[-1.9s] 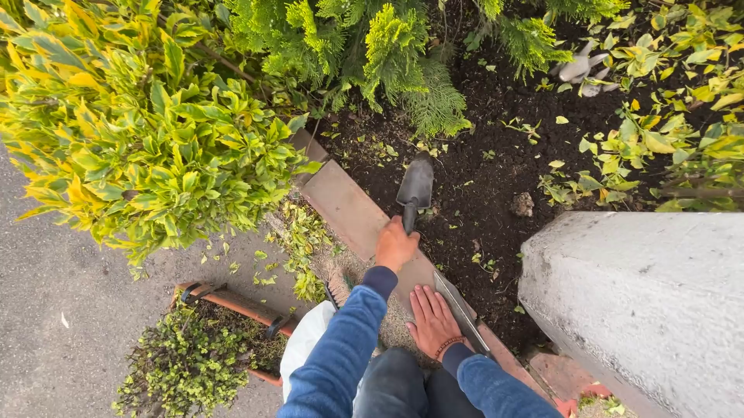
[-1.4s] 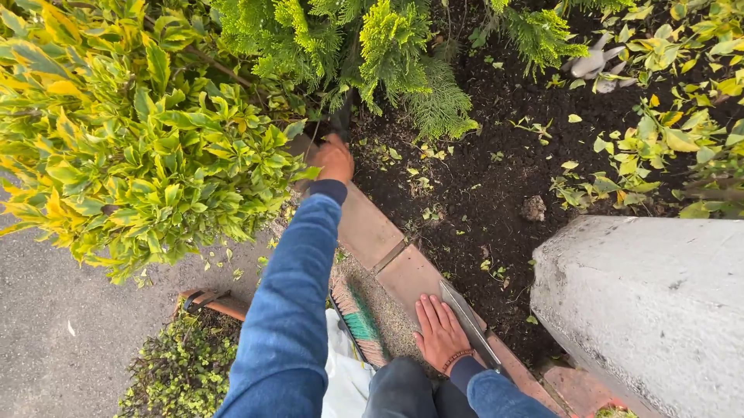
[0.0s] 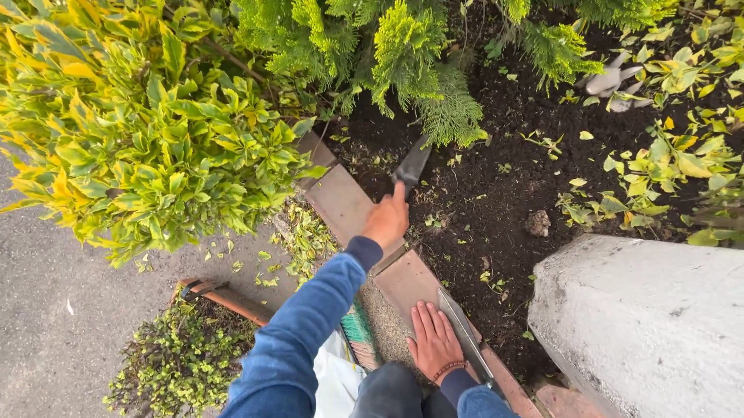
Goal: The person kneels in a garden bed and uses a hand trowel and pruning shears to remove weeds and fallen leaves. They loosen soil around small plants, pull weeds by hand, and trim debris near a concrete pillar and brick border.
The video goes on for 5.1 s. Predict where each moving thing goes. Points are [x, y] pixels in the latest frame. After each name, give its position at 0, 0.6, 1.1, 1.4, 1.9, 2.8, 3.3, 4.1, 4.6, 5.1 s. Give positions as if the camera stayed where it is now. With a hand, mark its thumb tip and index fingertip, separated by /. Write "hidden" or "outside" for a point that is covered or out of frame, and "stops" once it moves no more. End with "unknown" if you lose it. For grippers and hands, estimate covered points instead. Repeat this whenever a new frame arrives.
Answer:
dark hand trowel: [408, 172] [415, 167] [420, 193] [354, 150] [343, 158] [422, 183] [434, 150] [502, 158] [514, 114] [524, 99]
left hand: [403, 201]/[399, 182] [408, 201]/[407, 184] [417, 226]/[412, 208] [359, 191]/[356, 182] [356, 188]/[343, 180] [430, 214]/[427, 209] [442, 169]/[436, 155] [484, 179]/[486, 160] [486, 139]/[479, 128] [507, 112]/[506, 96]

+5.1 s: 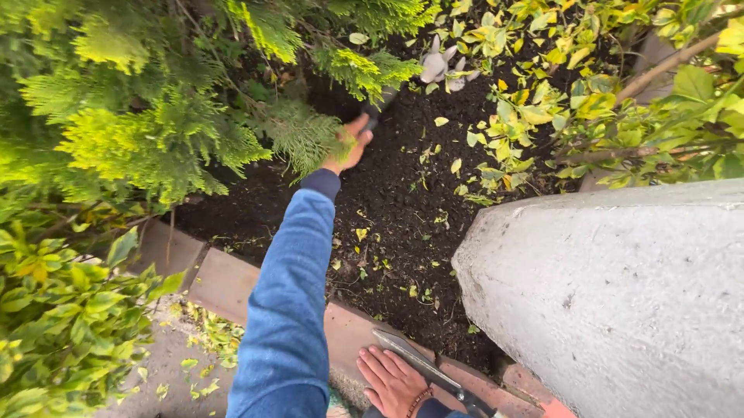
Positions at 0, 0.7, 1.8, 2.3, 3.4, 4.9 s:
dark hand trowel: [374, 108] [402, 140] [482, 171] [550, 92] [492, 116] [468, 159]
bunch of yellow-green leaf clippings: [509, 137] [509, 137] [502, 185] [419, 229] stops
left hand: [362, 127]/[357, 109] [382, 161]/[390, 144] [436, 177]/[475, 168] [507, 124]/[538, 98] [449, 150]/[472, 134] [426, 170]/[452, 157]
right hand: [363, 389]/[357, 357] [366, 390]/[360, 357] [368, 388]/[361, 357] [377, 377]/[379, 364] [367, 386]/[360, 355] [367, 384]/[359, 353]

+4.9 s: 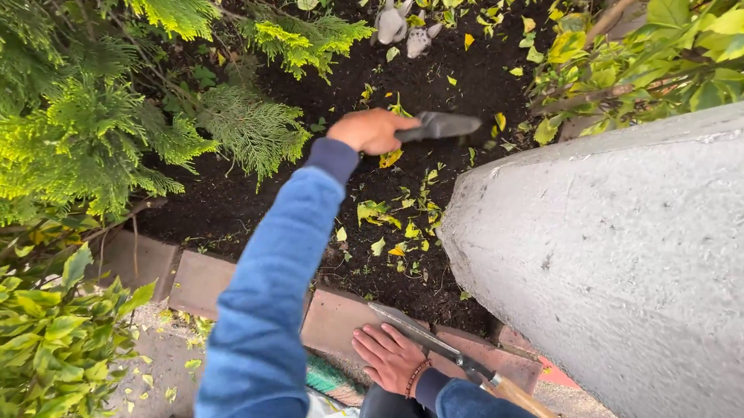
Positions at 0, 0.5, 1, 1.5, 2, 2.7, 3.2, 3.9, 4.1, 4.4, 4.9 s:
dark hand trowel: [435, 125] [432, 98] [319, 149] [318, 208] [285, 224] [285, 227] [281, 226] [284, 232] [283, 232] [290, 240] [295, 257]
bunch of yellow-green leaf clippings: [393, 209] [393, 209] [393, 209] [378, 235] [377, 252] stops
left hand: [392, 143]/[418, 125] [396, 129]/[412, 98] [303, 210]/[303, 173] [315, 272]/[311, 235] [298, 273]/[282, 249] [307, 277]/[282, 258] [307, 280]/[282, 261] [306, 283]/[281, 266] [307, 282]/[281, 266] [309, 288]/[287, 268] [315, 305]/[293, 284]
right hand: [364, 369]/[352, 340] [363, 369]/[352, 340] [363, 373]/[352, 342] [364, 373]/[353, 342] [363, 372]/[352, 342] [441, 361]/[426, 350] [458, 363]/[464, 339] [453, 370]/[464, 345] [452, 372]/[463, 346] [469, 385]/[478, 343] [487, 409]/[486, 361]

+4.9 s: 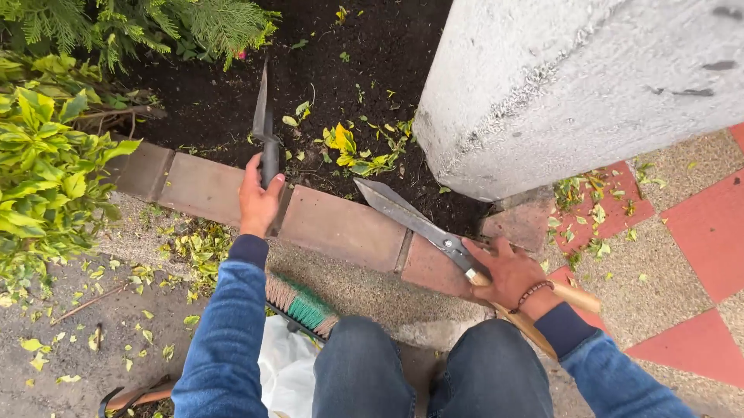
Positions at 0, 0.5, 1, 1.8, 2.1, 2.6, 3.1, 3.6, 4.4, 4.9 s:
dark hand trowel: [263, 120] [268, 136] [307, 151] [338, 165] [340, 154] [338, 147] [352, 166] [354, 168] [357, 166] [343, 154]
wooden-handled hedge shears: [450, 245] [465, 231] [451, 216] [396, 193] [386, 193] [391, 198] [398, 203] [385, 202] [379, 205] [392, 196]
bunch of yellow-green leaf clippings: [355, 150] [355, 150] [355, 150] [364, 151] [365, 146] [373, 158] [371, 161] [371, 163] [372, 175] [374, 175]
left hand: [284, 176]/[263, 153] [276, 185]/[262, 164] [314, 193]/[303, 175] [351, 197]/[350, 186] [354, 191]/[342, 176] [354, 195]/[341, 174] [354, 207]/[340, 183] [372, 203]/[356, 186] [369, 199]/[358, 181] [359, 203]/[347, 180]
right hand: [470, 293]/[466, 244] [485, 282]/[482, 236] [455, 263]/[470, 219] [394, 223]/[394, 204] [390, 227]/[390, 206] [400, 228]/[394, 212] [407, 230]/[399, 220] [394, 228]/[387, 214] [391, 230]/[383, 213] [406, 226]/[396, 208]

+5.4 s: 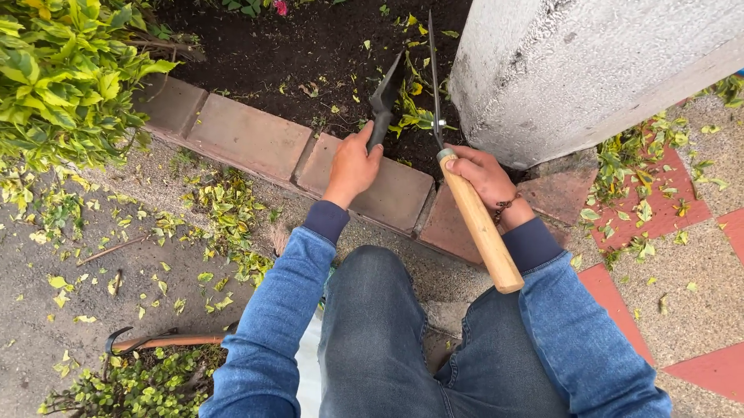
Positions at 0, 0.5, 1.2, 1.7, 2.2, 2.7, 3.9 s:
dark hand trowel: [384, 99] [398, 43] [395, 34] [417, 25] [383, 45] [391, 40] [389, 72]
wooden-handled hedge shears: [439, 127] [450, 137] [451, 135] [447, 137] [440, 141] [452, 147] [458, 149]
left hand: [376, 144]/[367, 119] [358, 80]/[381, 52] [362, 65]/[376, 44] [379, 37]/[401, 16] [332, 57]/[356, 35] [361, 64]/[366, 56] [342, 72]/[371, 62]
right hand: [449, 161]/[444, 143] [456, 165]/[455, 171] [453, 165]/[453, 168] [449, 168]/[445, 164] [447, 171]/[441, 174] [455, 171]/[460, 183] [464, 178]/[461, 183]

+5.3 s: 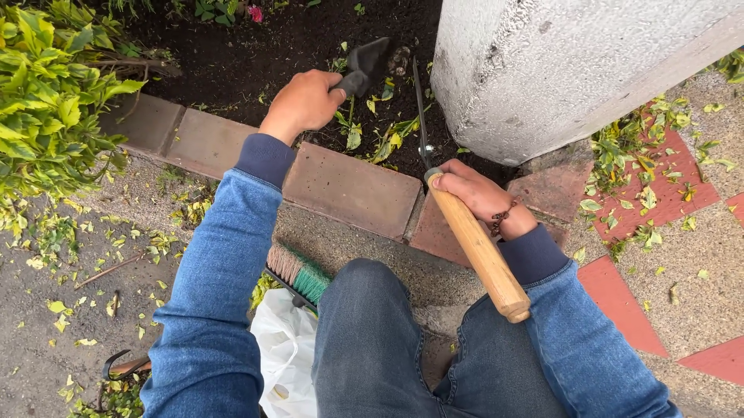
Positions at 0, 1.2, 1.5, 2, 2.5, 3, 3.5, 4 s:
dark hand trowel: [364, 66] [367, 67] [352, 57] [357, 67] [354, 18] [289, 104] [287, 90] [282, 106]
wooden-handled hedge shears: [427, 151] [428, 150] [429, 149] [432, 151] [431, 149] [424, 152] [423, 119] [426, 130]
left hand: [337, 86]/[338, 91] [338, 104]/[341, 88] [321, 78]/[332, 55] [311, 57]/[340, 52] [326, 57]/[334, 32] [286, 155]/[279, 145] [296, 146]/[278, 122] [348, 126]/[334, 105]
right hand: [435, 181]/[435, 183] [435, 182]/[435, 181] [438, 180]/[439, 182] [439, 179]/[440, 181] [439, 180]/[440, 181] [414, 198]/[431, 177] [423, 189]/[441, 137] [422, 197]/[447, 144]

